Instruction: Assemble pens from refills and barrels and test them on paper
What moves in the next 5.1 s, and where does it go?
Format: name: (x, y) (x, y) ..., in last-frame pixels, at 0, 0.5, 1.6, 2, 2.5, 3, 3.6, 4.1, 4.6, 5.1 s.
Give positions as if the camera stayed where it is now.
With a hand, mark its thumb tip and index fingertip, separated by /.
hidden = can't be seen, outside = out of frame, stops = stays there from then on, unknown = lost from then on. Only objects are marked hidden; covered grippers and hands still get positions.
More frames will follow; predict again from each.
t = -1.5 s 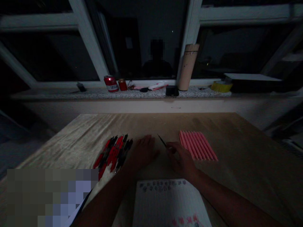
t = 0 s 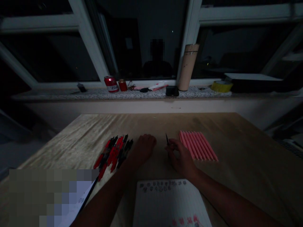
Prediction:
black pen with clear barrel: hidden hidden hidden hidden hidden (148, 141) (151, 129) (153, 130) (155, 131) (158, 134)
left hand: (155, 143)/(155, 145) (157, 132)/(158, 129) (159, 137)/(158, 135) (164, 141)/(159, 133) (149, 152)/(149, 145) (151, 145)/(151, 143) (152, 130)/(151, 128) (154, 132)/(152, 128) (156, 133)/(155, 127) (159, 137)/(159, 130)
right hand: (170, 149)/(168, 141) (169, 152)/(163, 146) (169, 153)/(164, 147) (170, 152)/(165, 146) (171, 151)/(168, 143) (171, 151)/(168, 146) (170, 152)/(166, 147) stops

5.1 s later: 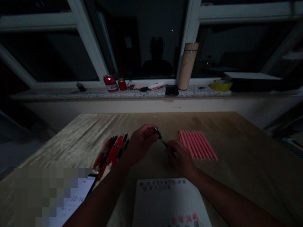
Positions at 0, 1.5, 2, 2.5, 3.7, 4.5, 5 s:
black pen with clear barrel: (157, 133) (161, 139) (164, 147) stops
left hand: (158, 136)/(158, 130) (161, 141)/(162, 137) (160, 143)/(161, 141) (158, 143)/(160, 142) (158, 143)/(158, 141) (159, 144)/(160, 141) (158, 142)/(162, 139)

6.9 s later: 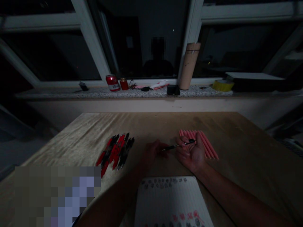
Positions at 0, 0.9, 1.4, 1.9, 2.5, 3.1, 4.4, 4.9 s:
black pen with clear barrel: (178, 146) (179, 146) (178, 146) (182, 146) (199, 176) (199, 177) (198, 179) (200, 177)
left hand: (160, 140)/(168, 147) (159, 139)/(168, 147) (160, 140)/(168, 148) (167, 146)/(167, 150) (177, 166)/(174, 165) (176, 164)/(171, 163) stops
right hand: (197, 132)/(189, 143) (194, 132)/(188, 143) (195, 132)/(188, 144) (179, 137)/(173, 149) (179, 177)/(189, 181) (181, 176)/(191, 183) stops

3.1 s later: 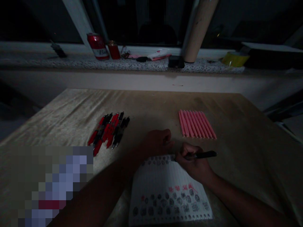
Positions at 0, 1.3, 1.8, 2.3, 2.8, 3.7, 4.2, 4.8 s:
black pen with clear barrel: (196, 156) (195, 157) (198, 156) (197, 158) (201, 145) (188, 133) (181, 132) (173, 135)
left hand: (173, 144)/(167, 142) (173, 142)/(166, 142) (172, 142)/(166, 143) (173, 142)/(167, 142) (178, 149)/(178, 145) (171, 139)/(170, 137) (164, 132)/(163, 129) (157, 121)/(156, 127)
right hand: (177, 155)/(188, 160) (176, 155)/(186, 161) (177, 156)/(188, 161) (176, 158)/(187, 163) (181, 142)/(189, 148) (213, 125)/(190, 130) (189, 137)/(187, 135) (184, 145)/(179, 140)

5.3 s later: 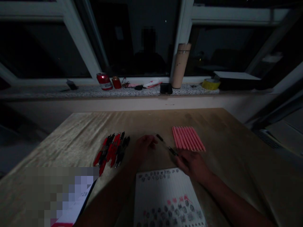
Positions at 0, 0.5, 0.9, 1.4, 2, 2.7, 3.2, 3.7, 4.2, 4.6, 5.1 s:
black pen with clear barrel: (167, 146) (182, 137) (181, 138) (181, 139) (179, 142) stops
black pen with clear barrel: (123, 151) (123, 151) (123, 151) (123, 151) (123, 151) (128, 146) (166, 147) (162, 148) (165, 157) stops
left hand: (152, 136)/(155, 140) (154, 138)/(157, 139) (153, 139)/(157, 140) (154, 139)/(157, 141) (160, 157)/(160, 157) (128, 149)/(124, 152) (157, 149)/(156, 151) (149, 148)/(148, 155) (155, 155)/(152, 160) (157, 153)/(153, 162) (157, 153)/(154, 161)
right hand: (177, 158)/(180, 162) (183, 146)/(186, 148) (182, 146)/(185, 148) (182, 147)/(186, 149) (160, 152)/(163, 156) (161, 155)/(164, 159) (171, 142)/(171, 145) (167, 147)/(168, 149) (160, 158)/(162, 165) (161, 159)/(164, 166) (161, 158)/(167, 166)

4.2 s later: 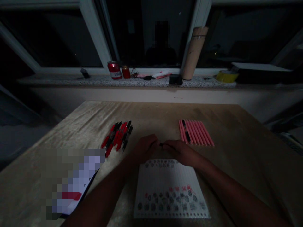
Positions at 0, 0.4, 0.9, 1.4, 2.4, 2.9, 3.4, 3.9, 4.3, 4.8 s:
black pen with clear barrel: (169, 146) (170, 147) (170, 146) (169, 146) (177, 154) (172, 148) (169, 145) (169, 143) stops
left hand: (159, 142)/(156, 148) (161, 142)/(157, 150) (162, 141)/(157, 148) (161, 137)/(157, 149) (164, 140)/(161, 150) (163, 139)/(160, 148) (160, 135)/(158, 147) (158, 137)/(155, 144) stops
right hand: (164, 146)/(165, 154) (165, 148)/(167, 155) (165, 146)/(171, 155) (165, 146)/(165, 148) (168, 146)/(169, 152) (164, 147)/(173, 154) (164, 144)/(163, 144) (166, 143)/(166, 151) (166, 145)/(168, 152) (166, 145)/(163, 143)

